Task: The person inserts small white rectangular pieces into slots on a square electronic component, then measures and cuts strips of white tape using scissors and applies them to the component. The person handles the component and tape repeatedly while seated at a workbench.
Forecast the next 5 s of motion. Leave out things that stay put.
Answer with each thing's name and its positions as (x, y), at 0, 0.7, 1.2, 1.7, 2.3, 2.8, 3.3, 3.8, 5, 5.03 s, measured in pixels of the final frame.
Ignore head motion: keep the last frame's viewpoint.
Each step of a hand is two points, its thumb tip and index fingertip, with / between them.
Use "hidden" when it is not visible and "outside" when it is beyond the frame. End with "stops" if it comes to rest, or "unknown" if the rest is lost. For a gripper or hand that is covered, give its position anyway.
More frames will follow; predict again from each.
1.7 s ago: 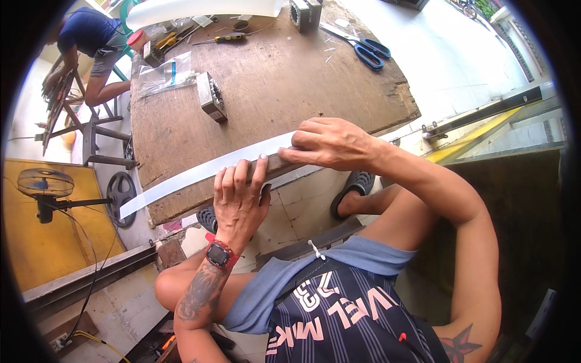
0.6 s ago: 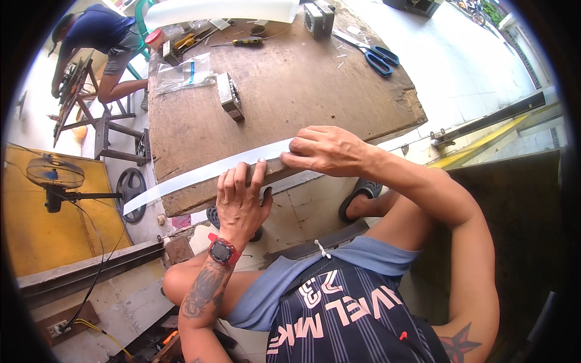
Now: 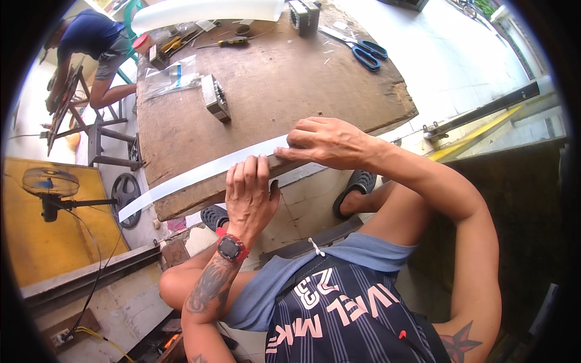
translucent white plastic strip: (234, 160) (235, 160) (234, 158) (192, 126) (238, 111) (269, 113) (275, 97) (266, 104) (276, 90) (278, 91)
blue-handled scissors: (356, 44) (356, 44) (356, 44) (365, 60) (290, 113) (284, 159) (280, 153) (278, 140) (304, 115) (307, 112)
left hand: (271, 184)/(271, 155) (277, 179)/(284, 150) (223, 199)/(215, 167) (194, 172)/(177, 154) (235, 129)/(227, 119) (247, 141)/(233, 122) (241, 143)/(241, 143) (199, 179)/(198, 178) (241, 163)/(229, 139) (247, 173)/(244, 155)
right hand: (299, 156)/(284, 150) (313, 152)/(297, 146) (325, 129)/(309, 123) (354, 54)/(362, 49) (291, 104)/(278, 85) (277, 136)/(258, 116) (266, 135)/(249, 121) (261, 123)/(253, 128) (282, 85)/(266, 88) (290, 79)/(273, 81)

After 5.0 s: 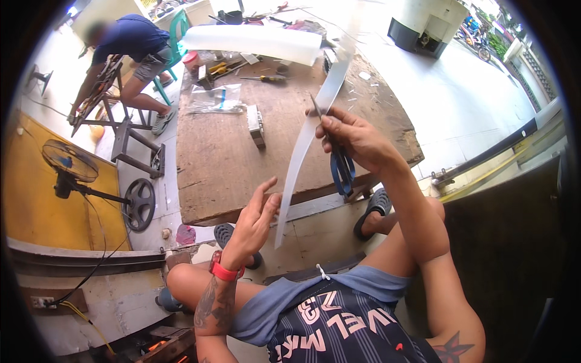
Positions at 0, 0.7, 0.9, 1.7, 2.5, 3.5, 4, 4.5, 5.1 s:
translucent white plastic strip: (310, 125) (291, 117) (290, 113) (232, 201) (281, 195) (282, 168) (255, 165) (280, 188) (277, 188)
blue-handled scissors: (332, 145) (298, 209) (297, 208) (395, 94) (401, 157) (378, 128) (354, 114) (354, 114) (348, 115)
left hand: (277, 189)/(275, 174) (269, 190)/(270, 199) (271, 189)/(272, 199) (152, 301)/(153, 307) (211, 228)/(206, 208) (288, 179)/(286, 165) (254, 164)/(247, 143) (281, 185)/(279, 168) (279, 197)/(277, 179)
right hand: (322, 117)/(308, 117) (286, 191)/(273, 181) (283, 193)/(269, 188) (398, 60)/(391, 55) (341, 169)/(338, 153) (347, 127)/(340, 108) (269, 145)/(268, 94) (298, 131)/(298, 85) (373, 128)/(371, 114)

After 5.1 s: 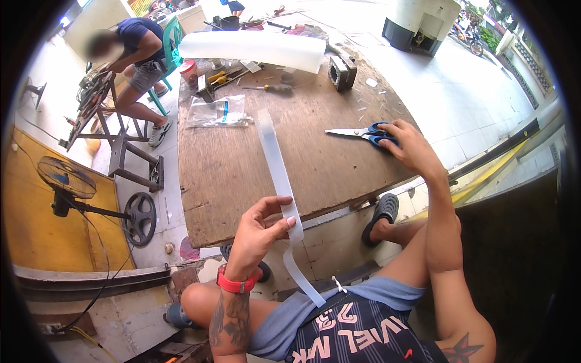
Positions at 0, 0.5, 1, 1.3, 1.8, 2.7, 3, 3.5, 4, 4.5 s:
translucent white plastic strip: (290, 211) (285, 190) (300, 191) (299, 198) (320, 200) (305, 222) (306, 222) (307, 223) (310, 224) (316, 226)
blue-handled scissors: (367, 134) (366, 134) (317, 141) (310, 159) (323, 169) (313, 215) (318, 213) (320, 214) (324, 210) (326, 206)
left hand: (294, 220)/(289, 200) (287, 190)/(283, 174) (302, 204)/(299, 187) (263, 166)/(265, 156) (272, 159)/(263, 140) (280, 174)/(264, 140) (282, 175)/(267, 141) (282, 175)/(265, 142) (290, 180)/(274, 146) (299, 187)/(284, 153)
right hand: (384, 141)/(381, 126) (389, 141)/(379, 121) (303, 157)/(301, 143) (291, 168)/(288, 154) (304, 174)/(289, 169) (311, 225)/(309, 207) (312, 227)/(311, 209) (310, 228)/(309, 210) (311, 225)/(310, 207) (310, 223)/(311, 204)

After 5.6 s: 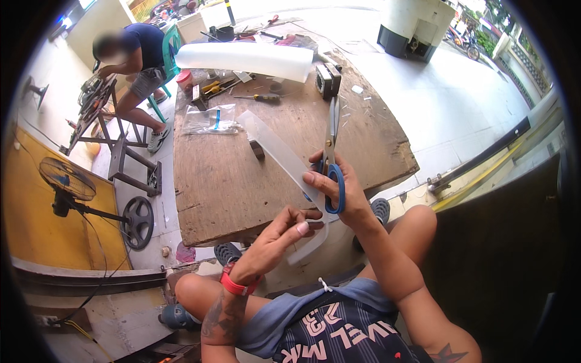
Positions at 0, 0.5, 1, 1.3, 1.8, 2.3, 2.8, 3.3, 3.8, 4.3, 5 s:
translucent white plastic strip: (310, 186) (273, 196) (267, 193) (272, 204) (248, 185) (230, 216) (265, 189) (282, 206) (271, 181) stops
blue-handled scissors: (330, 159) (299, 177) (338, 157) (340, 160) (288, 202) (293, 205) (396, 145) (369, 144) (369, 143) (366, 146) (366, 146)
left hand: (299, 220)/(299, 222) (291, 210)/(287, 200) (277, 202)/(268, 187) (275, 200)/(266, 183) (237, 171)/(220, 161) (277, 226)/(285, 220) (271, 205)/(266, 184) (291, 228)/(288, 217) (271, 184)/(257, 174) (262, 161)/(248, 159) (262, 153)/(248, 153)
right hand: (306, 178)/(310, 163) (281, 202)/(283, 182) (314, 168)/(322, 152) (321, 168)/(328, 152) (281, 221)/(284, 202) (298, 217)/(298, 196) (385, 140)/(387, 132) (371, 158)/(382, 140) (379, 151)/(382, 135) (358, 154)/(361, 142) (285, 207)/(288, 203)

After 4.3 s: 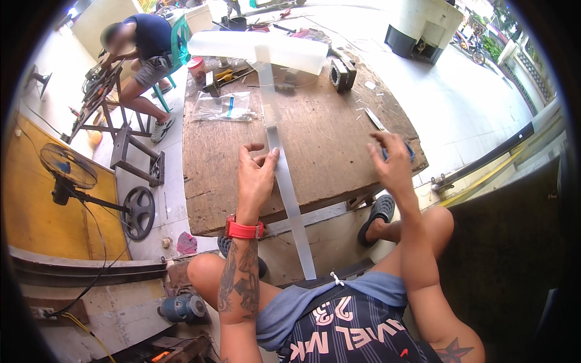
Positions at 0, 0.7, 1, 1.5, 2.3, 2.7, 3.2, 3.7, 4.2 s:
translucent white plastic strip: (281, 163) (283, 166) (284, 156) (282, 158) (276, 139) (273, 134) (272, 128) (274, 132) (304, 162)
blue-handled scissors: (383, 132) (383, 132) (383, 132) (383, 132) (383, 132) (383, 132) (385, 136) (377, 115) (377, 115)
left hand: (276, 150)/(260, 148) (277, 141)/(261, 141) (268, 140)/(260, 143) (280, 157)/(269, 152) (255, 141)/(254, 143) (277, 166)/(267, 164) (279, 159)/(266, 152) (296, 175)/(287, 169) (288, 222)/(283, 201)
right hand: (372, 147)/(374, 136) (298, 197)/(300, 193) (298, 175)/(299, 177) (293, 164)/(292, 164) (285, 167)/(289, 162) (282, 153)/(285, 151) (370, 153)/(382, 137) (308, 141)/(314, 129) (370, 170)/(360, 163)

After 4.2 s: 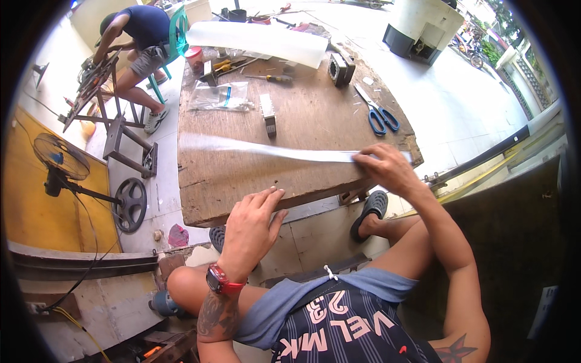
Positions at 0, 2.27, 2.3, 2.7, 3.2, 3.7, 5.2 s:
translucent white plastic strip: (300, 154) (324, 175) (324, 175) (324, 172) (322, 172) (322, 173) (334, 172)
left hand: (283, 213)/(279, 191) (232, 234)/(245, 203) (232, 233)/(245, 203) (232, 230)/(246, 200) (236, 221)/(239, 201) (255, 221)/(256, 198) (279, 224)/(269, 191)
right hand: (365, 164)/(356, 156) (281, 207)/(263, 200) (281, 207)/(264, 200) (279, 203)/(261, 198) (275, 201)/(253, 196) (274, 199)/(260, 190) (299, 195)/(283, 189)

